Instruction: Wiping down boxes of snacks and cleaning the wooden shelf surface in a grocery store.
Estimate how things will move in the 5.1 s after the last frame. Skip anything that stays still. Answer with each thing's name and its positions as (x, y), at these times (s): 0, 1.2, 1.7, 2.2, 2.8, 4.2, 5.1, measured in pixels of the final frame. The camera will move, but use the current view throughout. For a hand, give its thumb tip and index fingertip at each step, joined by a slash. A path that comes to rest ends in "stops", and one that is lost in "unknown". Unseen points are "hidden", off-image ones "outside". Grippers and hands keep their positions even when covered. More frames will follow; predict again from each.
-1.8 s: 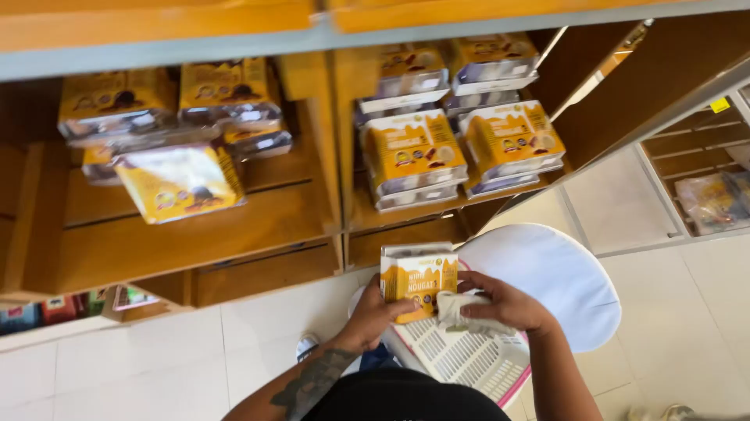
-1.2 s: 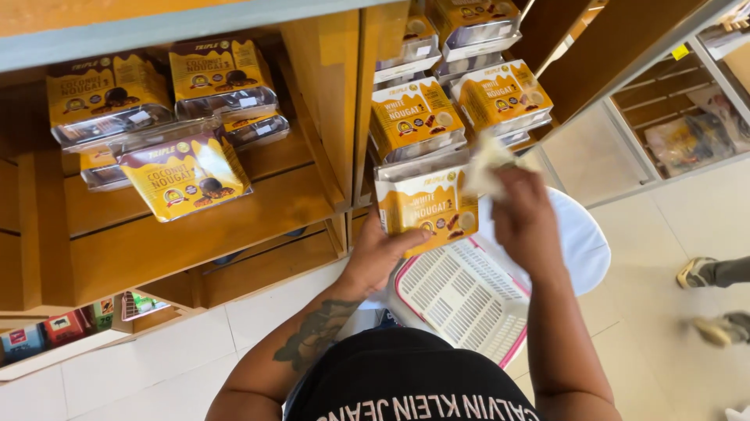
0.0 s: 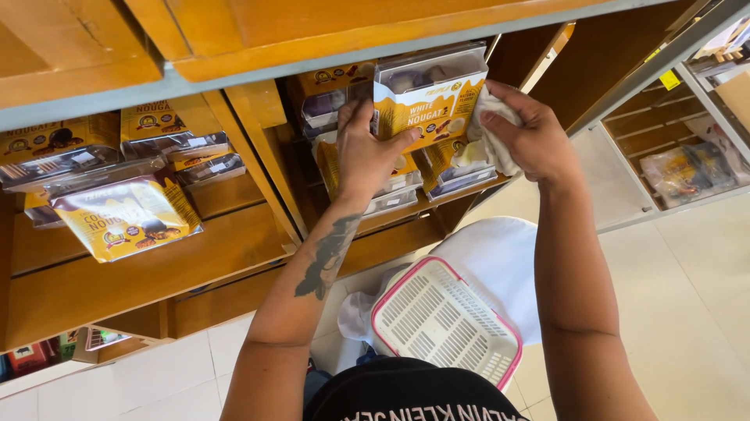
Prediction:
yellow white nougat box: (429, 101) (428, 85) (413, 90) stops
off-white cleaning cloth: (495, 131) (490, 130) (517, 131) (405, 179) (417, 191) (479, 131) (461, 152)
left hand: (423, 132)/(381, 97) (407, 128)/(367, 83) (396, 153)/(360, 106) (371, 197)/(339, 163) (342, 197)/(314, 158) (314, 87)/(287, 66) (307, 72)/(278, 53)
right hand: (478, 122)/(484, 90) (471, 125)/(476, 92) (520, 124)/(532, 97) (413, 204)/(403, 177) (433, 191)/(430, 156) (494, 124)/(482, 85) (465, 143)/(459, 113)

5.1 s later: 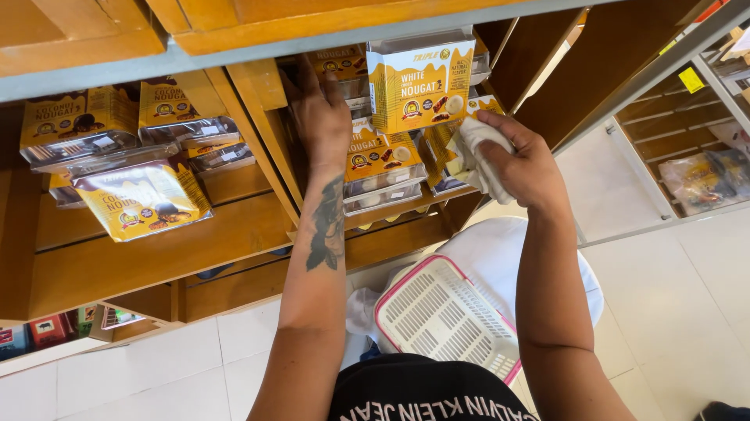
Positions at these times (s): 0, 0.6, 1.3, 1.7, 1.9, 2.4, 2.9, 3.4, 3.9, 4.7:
off-white cleaning cloth: (482, 158) (414, 214) (331, 288) (293, 306) (273, 309) (262, 305) (353, 343) (416, 364) (332, 308) (258, 237)
yellow coconut nougat box: (143, 196) (143, 196) (143, 196) (143, 196) (143, 196) (143, 196) (143, 196) (143, 196) (143, 196) (173, 191)
left hand: (329, 77)/(302, 59) (403, 211)/(399, 171) (330, 276)/(320, 263) (279, 301)/(280, 284) (264, 291)/(263, 276) (259, 295)/(265, 272) (355, 334)/(356, 312) (416, 355)/(412, 336) (312, 294)/(312, 271) (198, 205)/(175, 183)
right hand: (486, 149)/(480, 118) (405, 214)/(391, 190) (340, 313)/(332, 251) (313, 302)/(306, 295) (287, 312)/(281, 299) (276, 300)/(271, 298) (365, 341)/(368, 331) (426, 366)/(428, 356) (343, 306)/(343, 291) (268, 238)/(279, 223)

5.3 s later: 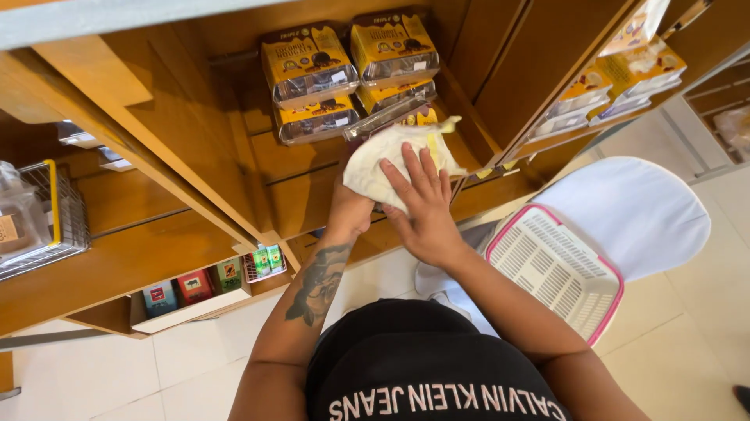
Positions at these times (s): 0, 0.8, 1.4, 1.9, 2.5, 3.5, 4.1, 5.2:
off-white cleaning cloth: (393, 161) (452, 133) (396, 153) (395, 154) (444, 191) (450, 183) (451, 175) (443, 147)
yellow coconut nougat box: (395, 123) (396, 178) (374, 183) (364, 166) (371, 155) (376, 168) (377, 177) (415, 202)
left hand: (391, 175)/(369, 161) (394, 213)/(370, 163) (393, 203)/(360, 156) (359, 176)/(343, 158) (330, 164)/(356, 168) (332, 159)/(359, 165) (338, 172)/(360, 177) (407, 233)/(377, 174)
right hand: (387, 203)/(384, 161) (464, 150)/(463, 122) (407, 196)/(397, 161) (412, 192)/(401, 156) (441, 194)/(456, 161) (454, 168)/(442, 160) (457, 209)/(454, 193) (448, 161)/(450, 144)

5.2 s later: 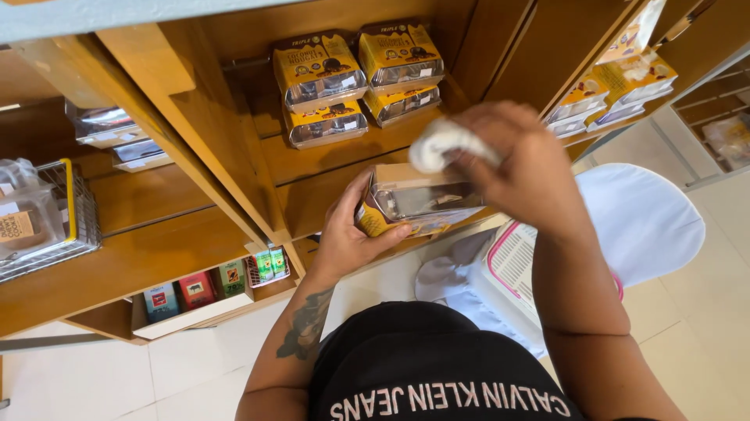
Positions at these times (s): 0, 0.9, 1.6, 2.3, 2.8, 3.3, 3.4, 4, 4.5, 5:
off-white cleaning cloth: (448, 144) (421, 171) (452, 153) (623, 226) (627, 254) (590, 253) (578, 254) (556, 257) (560, 246) (526, 223)
yellow coconut nougat box: (420, 201) (365, 135) (391, 150) (550, 213) (585, 236) (563, 238) (553, 238) (535, 240) (538, 231) (538, 231)
left hand: (411, 233)/(379, 173) (320, 139)/(356, 141) (346, 148)/(381, 150) (524, 216)/(532, 193) (574, 235)/(561, 222) (555, 237)/(535, 228) (545, 238)/(527, 229) (523, 245)/(513, 232) (537, 248)/(521, 238) (538, 234)/(521, 214)
right hand: (454, 158)/(455, 141) (393, 210)/(432, 170) (445, 178)/(451, 143) (621, 229)/(614, 212) (621, 245)/(618, 239) (586, 245)/(584, 248) (577, 247)/(576, 251) (555, 256)/(556, 255) (555, 245)/(555, 247) (521, 238)/(520, 224)

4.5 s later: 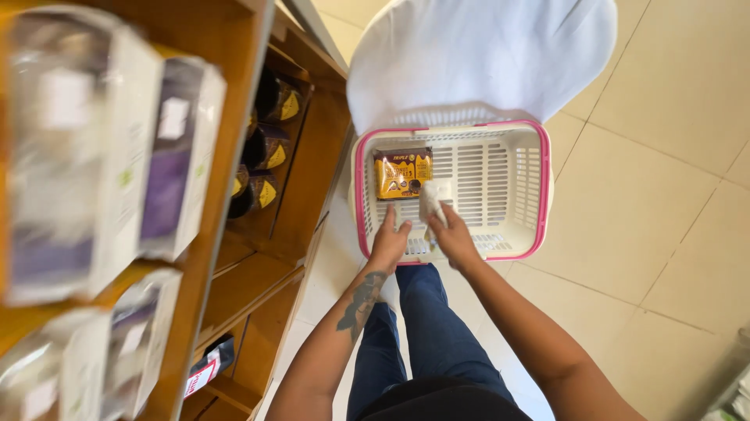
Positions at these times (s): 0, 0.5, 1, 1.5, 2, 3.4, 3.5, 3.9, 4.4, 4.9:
off-white cleaning cloth: (434, 202) (330, 358) outside outside outside outside outside outside outside outside
left hand: (411, 222)/(391, 205) (347, 393)/(317, 344) outside outside outside outside outside outside outside outside
right hand: (425, 216)/(430, 200) (341, 381)/(331, 347) outside outside outside outside outside outside outside outside

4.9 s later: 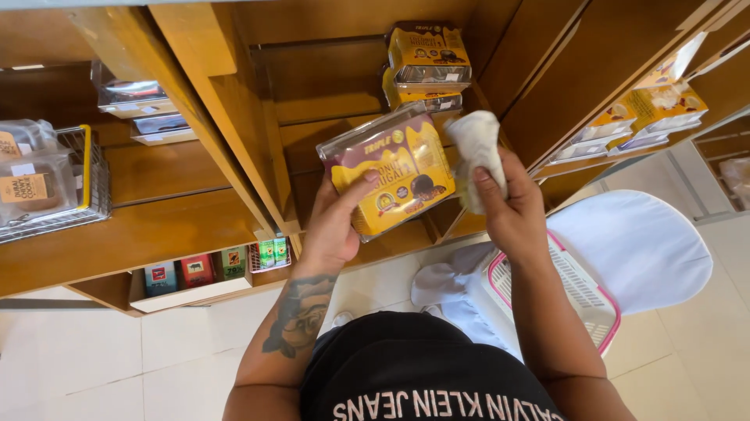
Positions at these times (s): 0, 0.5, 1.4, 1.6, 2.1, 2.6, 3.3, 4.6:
off-white cleaning cloth: (478, 152) (505, 141) (507, 121) (427, 164) (489, 188) (524, 180) (599, 204) (653, 304)
yellow coconut nougat box: (388, 171) (398, 177) (421, 194) (418, 212) (403, 187) (450, 189) (536, 242) (567, 238)
left hand: (377, 174)/(357, 156) (399, 195)/(370, 168) (408, 215)/(394, 180) (405, 213)/(393, 182) (382, 198)/(375, 175) (436, 200)/(431, 180) (533, 237)/(531, 225) (565, 227)/(565, 219)
right hand: (477, 170)/(473, 151) (507, 172)/(506, 142) (508, 161)/(507, 123) (445, 225)/(413, 195) (498, 217)/(485, 201) (514, 199)/(522, 171) (610, 215)/(605, 204) (645, 320)/(655, 304)

